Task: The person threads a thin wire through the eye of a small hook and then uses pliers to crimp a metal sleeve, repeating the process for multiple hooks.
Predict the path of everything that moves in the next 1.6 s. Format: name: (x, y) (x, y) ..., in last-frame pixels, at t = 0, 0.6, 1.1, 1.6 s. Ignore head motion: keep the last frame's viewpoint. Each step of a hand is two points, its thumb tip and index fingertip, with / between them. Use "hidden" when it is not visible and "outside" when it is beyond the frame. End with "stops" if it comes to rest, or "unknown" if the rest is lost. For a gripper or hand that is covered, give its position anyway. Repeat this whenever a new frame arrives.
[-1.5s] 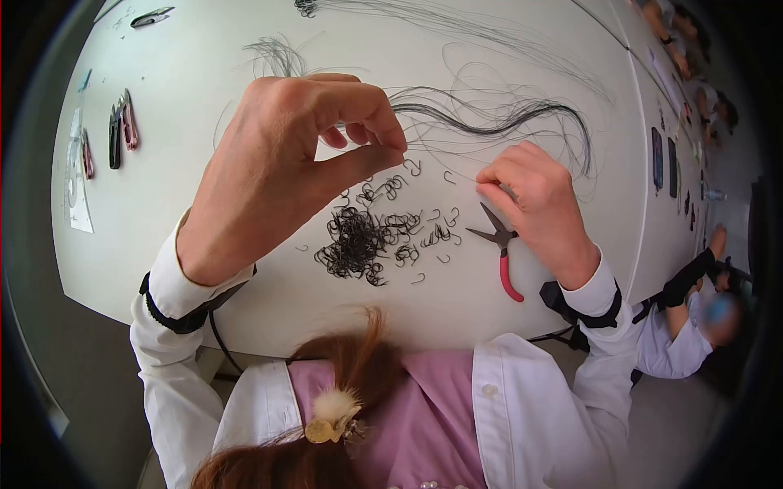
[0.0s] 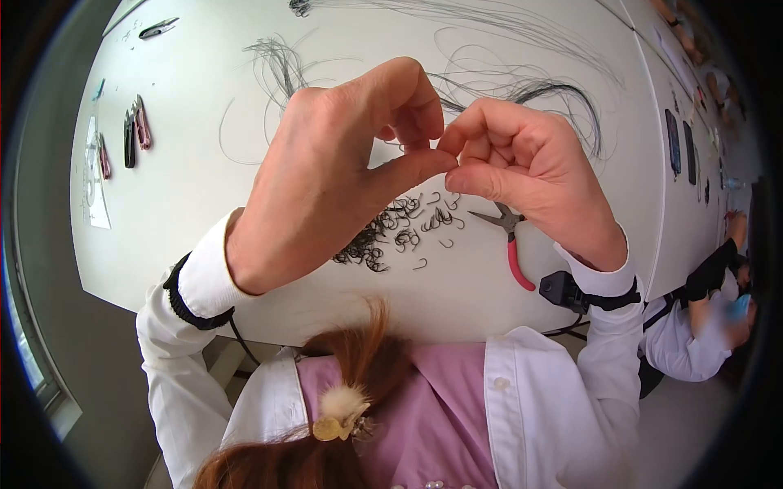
small black fish hook: (450, 160) (547, 112) (564, 117) (495, 85)
thin dark wire strand: hidden hidden (468, 133) (483, 84)
left hand: (432, 159)/(420, 129) (448, 163)/(454, 153) (443, 165)/(456, 157) (481, 60)/(468, 76)
right hand: (456, 195)/(440, 147) (554, 116)/(567, 117) (575, 121)/(582, 120) (512, 91)/(507, 93)

